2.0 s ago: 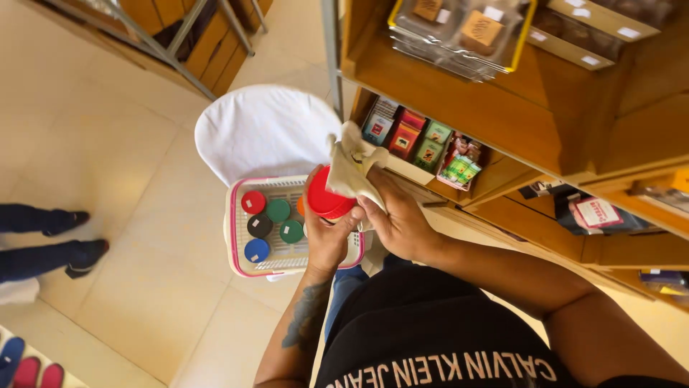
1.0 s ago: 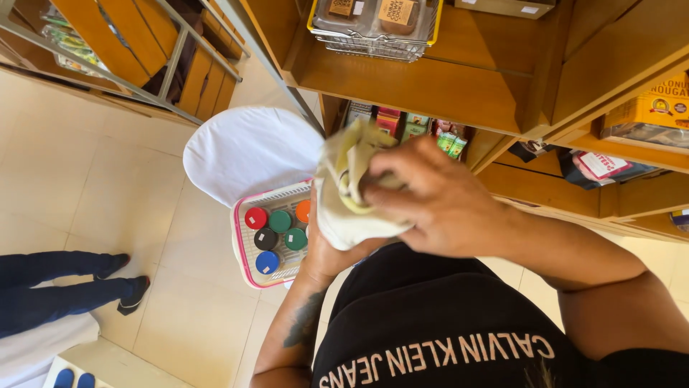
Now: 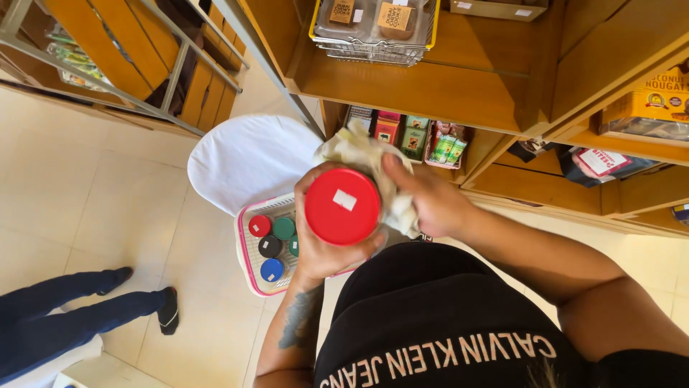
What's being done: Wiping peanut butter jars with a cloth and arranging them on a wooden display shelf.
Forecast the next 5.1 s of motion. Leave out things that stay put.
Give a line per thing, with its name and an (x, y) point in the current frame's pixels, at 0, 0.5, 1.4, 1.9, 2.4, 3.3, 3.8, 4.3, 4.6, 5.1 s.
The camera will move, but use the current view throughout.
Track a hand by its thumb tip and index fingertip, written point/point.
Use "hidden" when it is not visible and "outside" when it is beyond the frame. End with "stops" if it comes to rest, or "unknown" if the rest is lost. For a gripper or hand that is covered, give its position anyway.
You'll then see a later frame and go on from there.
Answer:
red-lidded peanut butter jar: (342, 207) (343, 184) (384, 166) (391, 158) (423, 104) hidden hidden hidden hidden hidden
white and yellow cloth: (377, 167) (393, 179) (421, 169) (426, 166) (469, 124) outside outside (504, 58) (395, 145) (368, 232)
left hand: (389, 239)/(331, 171) (390, 202)/(281, 151) (406, 210)/(345, 149) (418, 199)/(343, 129) (433, 172)/(349, 69) unknown
right hand: (394, 168)/(378, 193) (390, 166)/(384, 179) (418, 143)/(397, 156) (424, 143)/(408, 154) (464, 126)/(437, 117) outside outside (504, 78)/(485, 65) (399, 145)/(390, 144) (371, 236)/(367, 232)

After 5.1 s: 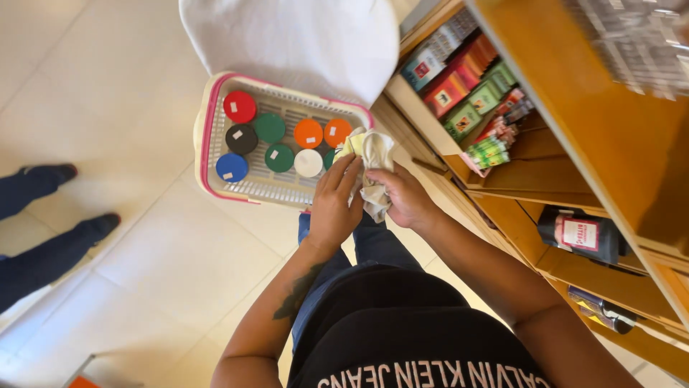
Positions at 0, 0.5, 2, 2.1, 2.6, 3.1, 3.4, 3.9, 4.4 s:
white-lidded peanut butter jar: (308, 163) (308, 163) (415, 84) (451, 87) outside hidden hidden hidden hidden
white and yellow cloth: (369, 167) (349, 189) (427, 110) (445, 110) (670, 137) hidden hidden hidden hidden
left hand: (361, 186)/(363, 158) (328, 199)/(311, 172) (423, 156)/(371, 29) (459, 164)/(422, 30) outside unknown
right hand: (371, 174)/(368, 166) (353, 199)/(348, 177) (456, 76)/(425, 82) (469, 67)/(439, 80) outside/(676, 66) unknown

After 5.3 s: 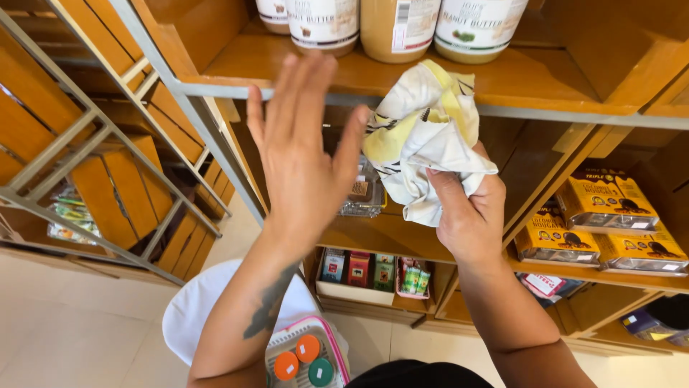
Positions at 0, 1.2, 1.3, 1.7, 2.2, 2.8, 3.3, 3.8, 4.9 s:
green-lidded peanut butter jar with price sticker: (320, 372) (320, 372) (320, 372) (324, 372) (306, 374) (279, 371) (286, 359) (267, 357) (287, 376)
white and yellow cloth: (427, 140) (347, 377) (353, 378) (353, 374) (321, 361) (342, 347) (345, 338) (335, 345) (336, 316)
left hand: (367, 107)/(330, 60) outside/(319, 384) outside/(319, 380) (347, 384)/(314, 372) outside/(304, 373) outside/(297, 335) (340, 361)/(283, 314) (305, 363)/(258, 316) (336, 387)/(287, 326)
right hand: (433, 171)/(434, 143) (350, 383)/(342, 371) (357, 387)/(348, 376) (357, 384)/(348, 367) (340, 377)/(325, 370) (331, 326)/(328, 321) (326, 302)/(326, 315) (322, 316)/(319, 325) (322, 306)/(315, 313)

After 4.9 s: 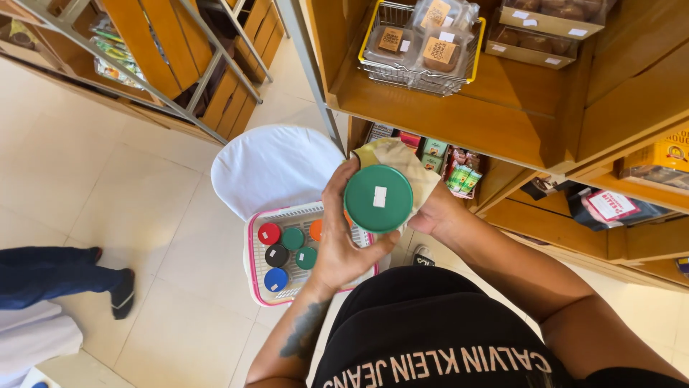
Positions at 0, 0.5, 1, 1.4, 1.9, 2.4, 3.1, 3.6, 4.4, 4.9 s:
green-lidded peanut butter jar with price sticker: (378, 199) (373, 192) (387, 189) (417, 172) (444, 150) (475, 133) outside hidden hidden hidden
white and yellow cloth: (404, 169) (411, 187) (422, 194) (449, 191) (482, 185) (509, 170) outside outside outside (482, 117)
left hand: (399, 232)/(356, 167) (416, 233)/(347, 158) (416, 224)/(365, 157) (444, 219)/(400, 145) (468, 198)/(415, 114) (497, 184)/(467, 104) outside unknown
right hand: (391, 156)/(380, 163) (398, 166)/(387, 174) (417, 174)/(403, 181) (448, 170)/(433, 177) (477, 177)/(472, 165) (504, 172)/(497, 150) outside outside outside (471, 139)/(471, 99)

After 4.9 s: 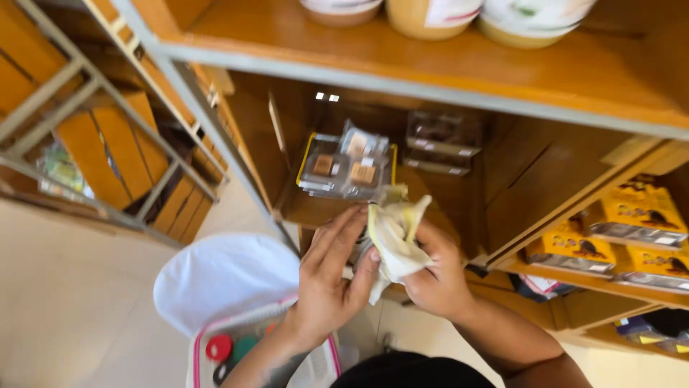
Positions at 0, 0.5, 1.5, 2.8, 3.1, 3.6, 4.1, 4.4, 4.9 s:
green-lidded peanut butter jar: (245, 347) (245, 347) (245, 347) (245, 347) (315, 368) (360, 383) (386, 371) (401, 386) (417, 379)
white and yellow cloth: (396, 239) (316, 301) (302, 283) (374, 306) (400, 314) (465, 358) (504, 386) outside outside
chair with white cover: (226, 282) (226, 282) (231, 265) (313, 296) (341, 300) (405, 323) (456, 333) (471, 343) (503, 364)
white basket with pink rim: (264, 348) (264, 348) (247, 323) outside outside outside outside outside outside
left hand: (378, 252)/(368, 213) (307, 315)/(298, 297) (295, 297)/(288, 279) (362, 323)/(357, 303) (384, 329)/(379, 309) (441, 362)/(443, 337) (452, 374)/(457, 350) (451, 370)/(459, 349) (456, 364)/(470, 348)
right hand: (390, 258)/(384, 224) (321, 315)/(311, 308) (304, 292)/(307, 273) (383, 314)/(386, 297) (408, 325)/(414, 307) (471, 371)/(480, 357) outside outside outside

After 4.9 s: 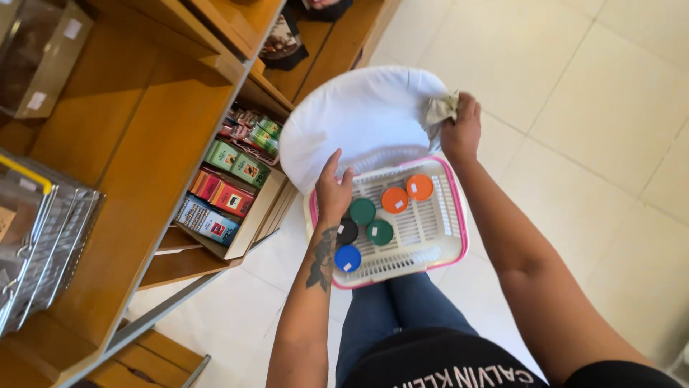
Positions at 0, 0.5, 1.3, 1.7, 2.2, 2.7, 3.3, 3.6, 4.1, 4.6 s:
green-lidded peanut butter jar: (362, 211) (368, 196) (378, 173) (393, 170) (393, 170) (401, 178) (393, 183) (388, 174) (387, 181) (345, 294)
white and yellow cloth: (440, 111) (392, 163) (368, 141) (404, 168) (425, 181) (432, 186) (433, 186) (437, 182) (406, 169) (385, 256)
chair with white cover: (364, 121) (367, 118) (400, 93) (407, 84) stops
white basket with pink rim: (388, 221) (390, 214) (397, 201) (406, 198) stops
left hand: (352, 172)/(341, 149) (345, 166)/(335, 150) (331, 124)/(311, 93) (371, 177)/(362, 156) (380, 175)/(369, 153) (395, 201)/(400, 168) (383, 198)/(402, 175) (381, 188)/(396, 164) (396, 196)/(388, 151) (393, 311)/(323, 225)
right hand: (448, 120)/(459, 97) (399, 170)/(400, 149) (380, 150)/(371, 124) (412, 180)/(412, 160) (434, 197)/(434, 174) (439, 198)/(444, 180) (435, 199)/(440, 181) (437, 193)/(443, 174) (407, 183)/(401, 153) (366, 194)/(351, 218)

